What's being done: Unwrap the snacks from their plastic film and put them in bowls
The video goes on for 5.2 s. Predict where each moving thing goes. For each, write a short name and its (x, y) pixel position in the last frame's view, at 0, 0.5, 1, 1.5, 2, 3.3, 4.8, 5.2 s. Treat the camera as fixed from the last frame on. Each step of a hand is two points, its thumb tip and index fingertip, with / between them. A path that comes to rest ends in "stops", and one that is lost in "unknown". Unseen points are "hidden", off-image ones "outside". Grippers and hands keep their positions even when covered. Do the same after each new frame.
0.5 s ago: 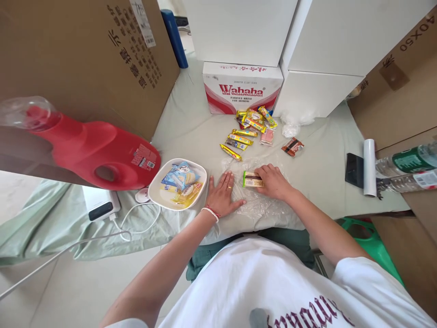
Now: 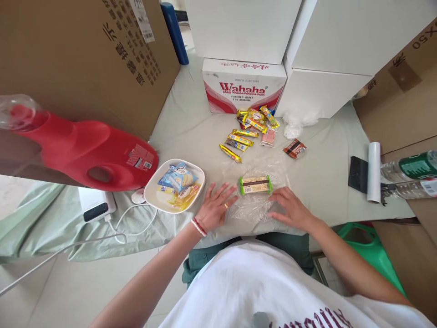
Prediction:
green-edged cracker packet: (255, 186) (255, 186) (255, 186) (251, 185) (250, 184) (246, 181) (162, 189) (170, 189)
clear plastic film sheet: (255, 195) (254, 188) (259, 179) (254, 184) (260, 183) (250, 178) (162, 189) (170, 189)
left hand: (224, 206)/(238, 195) (237, 212)/(238, 192) (229, 181)/(227, 182) (229, 178)/(225, 175) (241, 181)/(244, 181) (230, 203)/(237, 200) (150, 182)/(150, 178) (157, 182)/(152, 175)
right hand: (269, 211)/(267, 199) (276, 192)/(270, 193) (270, 161)/(268, 162) (250, 178)/(243, 178) (255, 195)/(243, 191) (247, 193)/(245, 176) (269, 203)/(267, 205) (269, 202)/(268, 206)

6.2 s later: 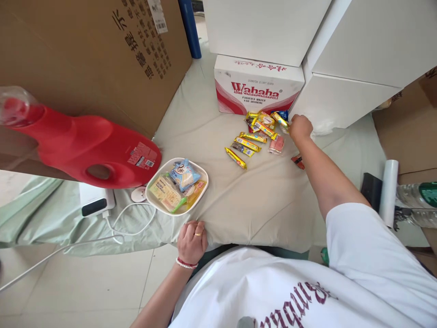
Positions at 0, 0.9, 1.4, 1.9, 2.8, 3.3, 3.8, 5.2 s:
clear plastic film sheet: (305, 128) (266, 220) (264, 224) (263, 230) (260, 223) (258, 216) (262, 209) (267, 236)
left hand: (202, 228)/(207, 223) (256, 200)/(257, 202) (264, 215)/(257, 202) (257, 213)/(248, 207) (248, 196)/(242, 200) (241, 194)/(239, 201) (269, 212)/(262, 213) (261, 205)/(260, 208)
right hand: (294, 122)/(292, 122) (277, 213)/(275, 210) (264, 216)/(264, 210) (281, 210)/(284, 211) (283, 212)/(284, 208) (272, 209)/(273, 213) (275, 206)/(273, 209) (266, 212)/(261, 207)

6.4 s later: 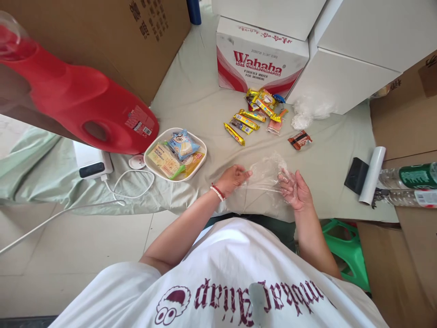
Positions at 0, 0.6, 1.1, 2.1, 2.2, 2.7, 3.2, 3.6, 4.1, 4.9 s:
clear plastic film sheet: (265, 176) (263, 187) (258, 192) (259, 184) (258, 186) (263, 181) (268, 176) (271, 171) (273, 174) (267, 177)
left hand: (253, 171)/(245, 172) (247, 168)/(249, 169) (244, 172)/(245, 172) (235, 166)/(235, 170) (234, 165)/(234, 169) (235, 164)/(235, 170) (245, 163)/(245, 171) (253, 172)/(248, 169) (254, 169)/(245, 168) (250, 166)/(240, 165)
right hand: (293, 172)/(286, 172) (296, 171)/(300, 169) (268, 177)/(272, 176) unknown

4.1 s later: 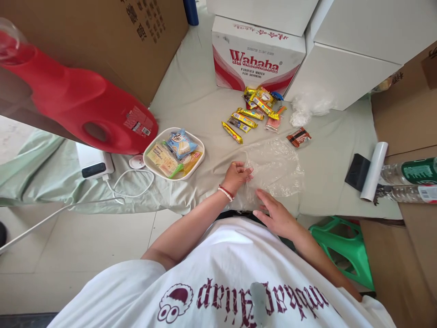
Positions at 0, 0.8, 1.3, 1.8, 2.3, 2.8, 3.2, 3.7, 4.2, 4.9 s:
left hand: (252, 167)/(244, 166) (249, 164)/(238, 163) (254, 160)/(245, 160) (243, 156)/(233, 155) (257, 166)/(245, 166) (251, 171)/(239, 169) (247, 162)/(241, 164) (233, 166)/(231, 161) (243, 179)/(250, 183) (245, 176)/(240, 158)
right hand: (257, 210)/(253, 193) (260, 169)/(261, 159) (261, 169)/(259, 160) (262, 169)/(259, 161) (262, 169)/(259, 162) (261, 169)/(259, 162) (261, 169)/(259, 162) (262, 169)/(261, 161) stops

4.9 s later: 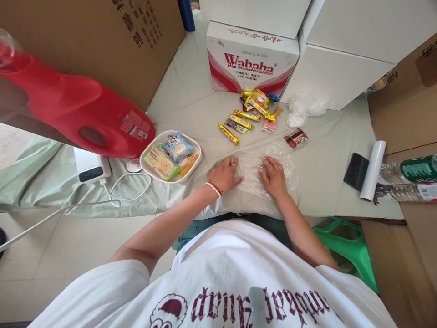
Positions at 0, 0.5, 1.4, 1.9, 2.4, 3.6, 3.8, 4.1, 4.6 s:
yellow snack packet: (262, 110) (262, 110) (262, 110) (262, 110) (262, 108) (247, 172) (250, 174) stops
left hand: (243, 177)/(238, 159) (240, 186)/(235, 159) (237, 167)/(240, 160) (236, 172)/(236, 157) stops
right hand: (261, 170)/(261, 160) (257, 190)/(257, 183) (231, 201)/(225, 198) (274, 178)/(276, 167) (278, 115)/(275, 119) (248, 182)/(245, 168) (251, 181)/(248, 172) (298, 133)/(304, 139) (291, 140)/(296, 127)

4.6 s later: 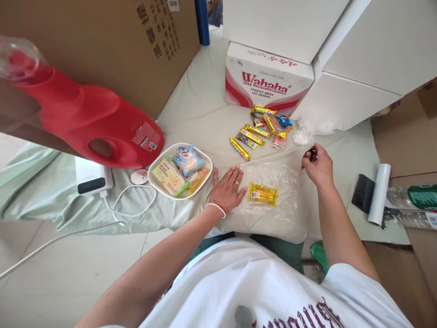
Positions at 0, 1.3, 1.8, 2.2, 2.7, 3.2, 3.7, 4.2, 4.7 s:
clear plastic film sheet: (268, 195) (268, 195) (265, 197) (264, 190) (262, 183) (260, 188) (267, 191) (267, 193) (264, 190)
yellow snack packet: (263, 194) (263, 194) (263, 194) (263, 194) (263, 194) (254, 190) (261, 191) (266, 193) (260, 193)
red and brown snack packet: (311, 155) (262, 194) (261, 191) (261, 191) (261, 191) (253, 187) (259, 188) (262, 189) (258, 189)
left hand: (245, 188)/(243, 172) (236, 192)/(243, 180) (232, 223)/(240, 201) (236, 186)/(233, 192) (241, 180)/(234, 168) (236, 179)/(236, 179) (250, 185)/(255, 184) (252, 183)/(251, 183) (226, 187)/(226, 180)
right hand: (302, 159)/(306, 146) (267, 218)/(266, 194) (275, 222)/(266, 219) (290, 200)/(282, 198) (263, 171)/(264, 164) (258, 199)/(247, 194) (260, 203)/(249, 195) (279, 196)/(274, 194) (295, 194)/(291, 196)

